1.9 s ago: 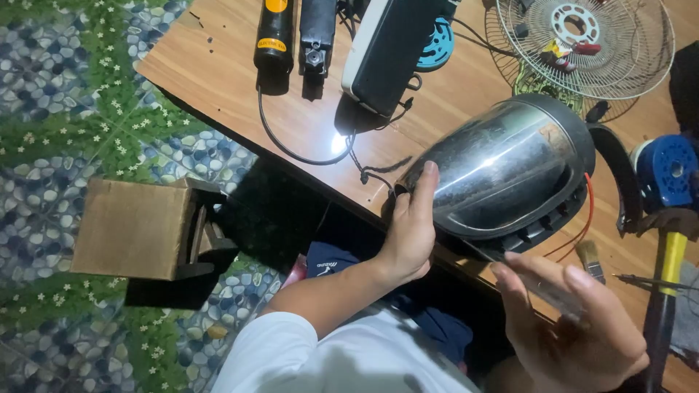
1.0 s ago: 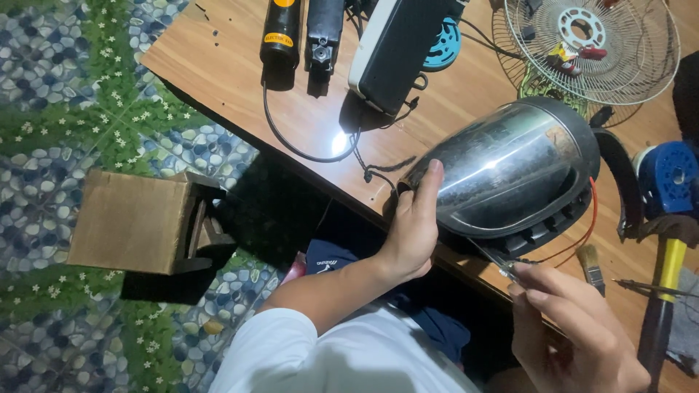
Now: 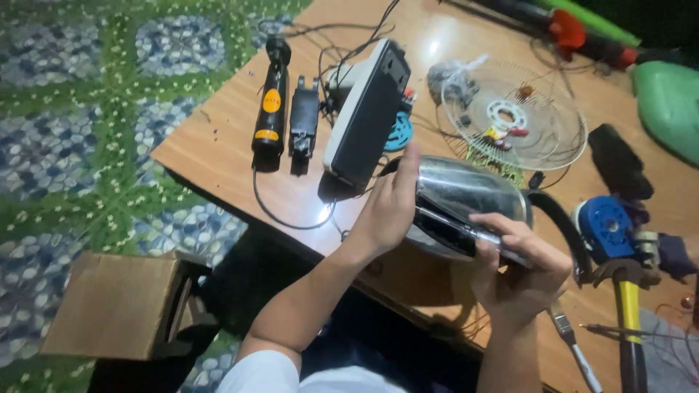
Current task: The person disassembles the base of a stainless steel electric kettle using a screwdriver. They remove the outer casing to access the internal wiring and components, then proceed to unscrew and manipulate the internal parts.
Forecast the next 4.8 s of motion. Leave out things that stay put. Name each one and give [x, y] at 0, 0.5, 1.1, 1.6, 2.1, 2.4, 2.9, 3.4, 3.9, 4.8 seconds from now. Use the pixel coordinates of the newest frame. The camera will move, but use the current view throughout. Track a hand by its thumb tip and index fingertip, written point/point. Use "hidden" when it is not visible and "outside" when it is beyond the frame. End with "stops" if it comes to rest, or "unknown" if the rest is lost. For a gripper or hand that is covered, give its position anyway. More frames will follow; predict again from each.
stainless steel electric kettle: [459, 207] [484, 196] [482, 200] [467, 195] [459, 193] [460, 194] [466, 205] [479, 205] [497, 194] [498, 200]
clear-handled screwdriver: [486, 237] [549, 204] [562, 229] [555, 230] [537, 226] [543, 242] [652, 195] [677, 142] [627, 148] [602, 153]
left hand: [415, 145]/[444, 202] [498, 214]/[484, 157] [509, 191]/[456, 193] [455, 179]/[442, 181] [458, 171]/[437, 181] [451, 165]/[442, 167] [465, 159]/[445, 154] [488, 167]/[470, 156] [507, 162]/[488, 153] [509, 170]/[491, 162]
right hand: [486, 243]/[517, 245] [574, 210]/[591, 225] [587, 234]/[610, 246] [551, 237]/[599, 238] [521, 233]/[553, 229] [544, 250]/[578, 247] [693, 214]/outside [656, 143]/outside [631, 152]/[678, 122] [594, 164]/[629, 131]

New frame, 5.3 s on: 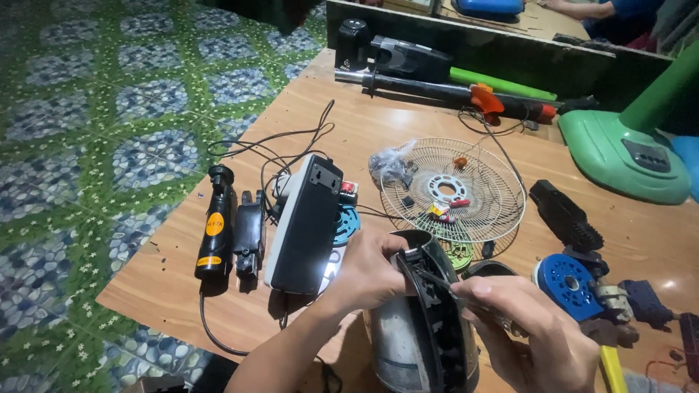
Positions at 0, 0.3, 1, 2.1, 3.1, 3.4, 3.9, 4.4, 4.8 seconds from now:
clear-handled screwdriver: [467, 295] [466, 296] [462, 295] [467, 301] [453, 286] [446, 283] [441, 272] stops
left hand: [431, 285]/[411, 279] [426, 282]/[409, 278] [420, 277]/[408, 274] [422, 278]/[408, 275] [418, 281]/[403, 278] [422, 274]/[396, 277] stops
right hand: [466, 312]/[477, 284] [463, 310]/[476, 285] [455, 302]/[468, 278] [461, 306]/[476, 286] [447, 295]/[442, 263] [443, 307]/[435, 264] [442, 291]/[442, 268] [453, 286]/[457, 249] [449, 286]/[451, 258]

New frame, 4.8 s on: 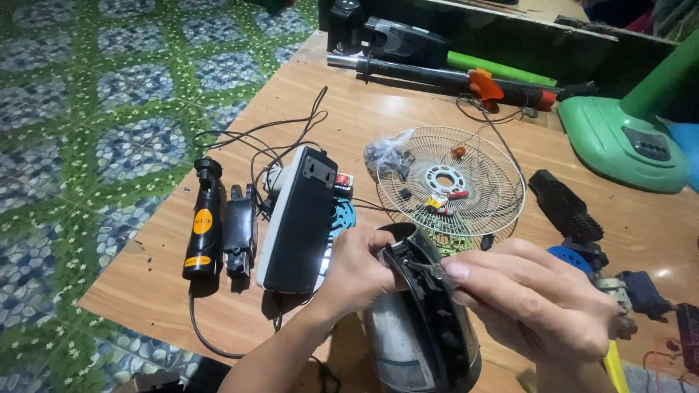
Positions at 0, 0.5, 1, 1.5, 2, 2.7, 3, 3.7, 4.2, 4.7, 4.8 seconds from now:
clear-handled screwdriver: [450, 275] [450, 286] [440, 286] [438, 287] [426, 285] [431, 282] [439, 280] [430, 276] [433, 279] [447, 285] [446, 275]
right hand: [453, 294]/[457, 264] [440, 303]/[456, 272] [452, 310]/[433, 275] [451, 307]/[433, 275] [445, 314]/[417, 288] [444, 310]/[434, 272] [439, 292]/[453, 273] [448, 299]/[426, 266] [439, 300]/[437, 275] [438, 302]/[447, 272] [450, 290]/[465, 265]

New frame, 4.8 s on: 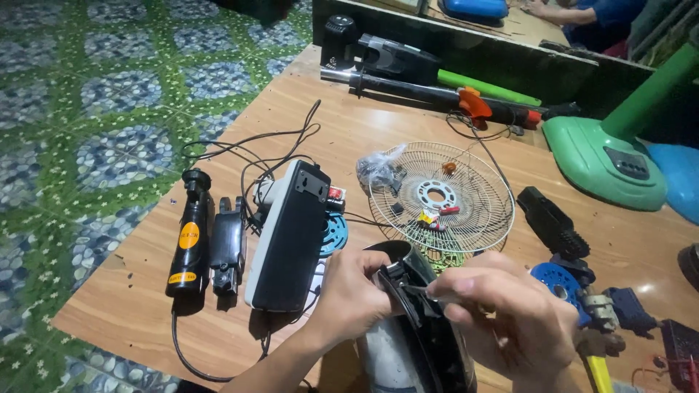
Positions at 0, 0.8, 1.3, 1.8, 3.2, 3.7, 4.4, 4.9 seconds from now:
stainless steel electric kettle: [412, 327] [411, 327] [412, 321] [423, 303] [418, 315] stops
clear-handled screwdriver: [446, 296] [463, 301] hidden hidden [509, 311] [501, 293] [474, 308] [473, 309]
left hand: [417, 297]/[390, 298] [424, 296]/[395, 297] [414, 290]/[398, 289] [403, 285]/[381, 283] [381, 275]/[364, 275] [377, 272]/[362, 274] [380, 274]/[366, 277] [381, 275]/[367, 278]
right hand: [449, 311]/[465, 286] [473, 320]/[483, 287] [445, 377]/[471, 301] [434, 324]/[447, 299] [568, 298]/[567, 277] [505, 295]/[530, 268] [468, 314]/[485, 298] [472, 315]/[488, 299]

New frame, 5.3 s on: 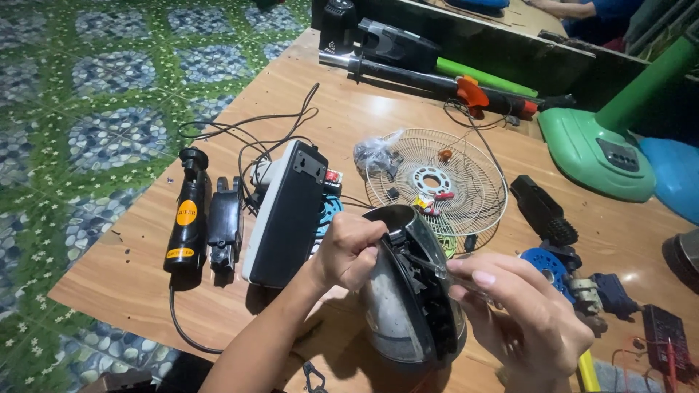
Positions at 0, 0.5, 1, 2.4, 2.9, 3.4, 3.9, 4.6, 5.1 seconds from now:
stainless steel electric kettle: [411, 287] [411, 289] [410, 289] [409, 284] [414, 285] [400, 282] [401, 299] [404, 299] [403, 308]
clear-handled screwdriver: [464, 282] [464, 285] [460, 279] [444, 270] [460, 286] hidden hidden hidden hidden
black kettle switch with red wires: hidden hidden hidden hidden hidden outside outside [439, 309] [437, 321]
left hand: [375, 251]/[363, 253] [377, 253]/[364, 254] [376, 251]/[365, 254] [377, 250]/[363, 253] [376, 253]/[361, 255] [371, 249]/[356, 252] [377, 259]/[362, 260] [385, 257]/[373, 260] [392, 277]/[377, 275]
right hand: [457, 289]/[476, 271] [457, 292]/[474, 276] [453, 284]/[482, 277] [454, 288]/[458, 267] [493, 307]/[480, 296] outside outside [463, 334]/[470, 322] [444, 339]/[464, 323]

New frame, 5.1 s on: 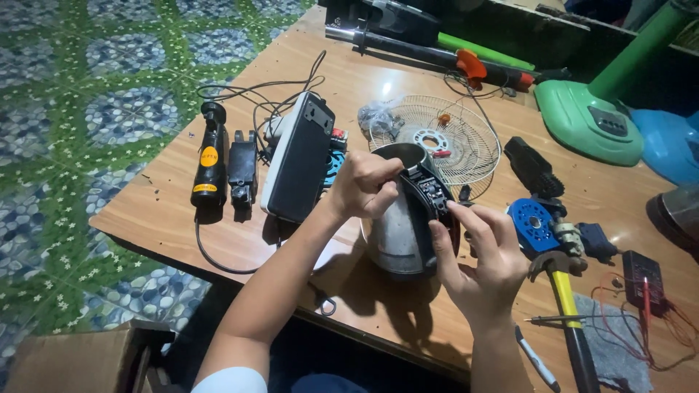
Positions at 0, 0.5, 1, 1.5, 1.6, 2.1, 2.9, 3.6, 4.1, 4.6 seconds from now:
stainless steel electric kettle: [404, 212] [399, 204] [398, 200] [402, 196] [399, 195] [401, 190] [411, 188] [376, 170] [370, 169] [369, 170]
black kettle switch with red wires: [430, 190] [429, 205] [433, 219] [443, 210] [442, 207] [444, 219] [449, 216] [348, 164] [339, 157] [341, 158]
left hand: [395, 184]/[382, 186] [396, 199]/[384, 200] [405, 214]/[401, 207] [450, 218]/[426, 198] [451, 216]/[419, 200] [435, 197]/[419, 200] [439, 184]/[421, 204] [329, 106]/[342, 146] [320, 99]/[333, 140] [324, 99]/[338, 137]
right hand: [437, 221]/[454, 205] [431, 239]/[446, 218] [426, 253]/[443, 244] [450, 254]/[456, 240] [447, 254]/[454, 237] [445, 252]/[458, 237] [445, 247]/[457, 230] [474, 272]/[472, 257] [469, 278]/[473, 264] [471, 261]/[472, 250]

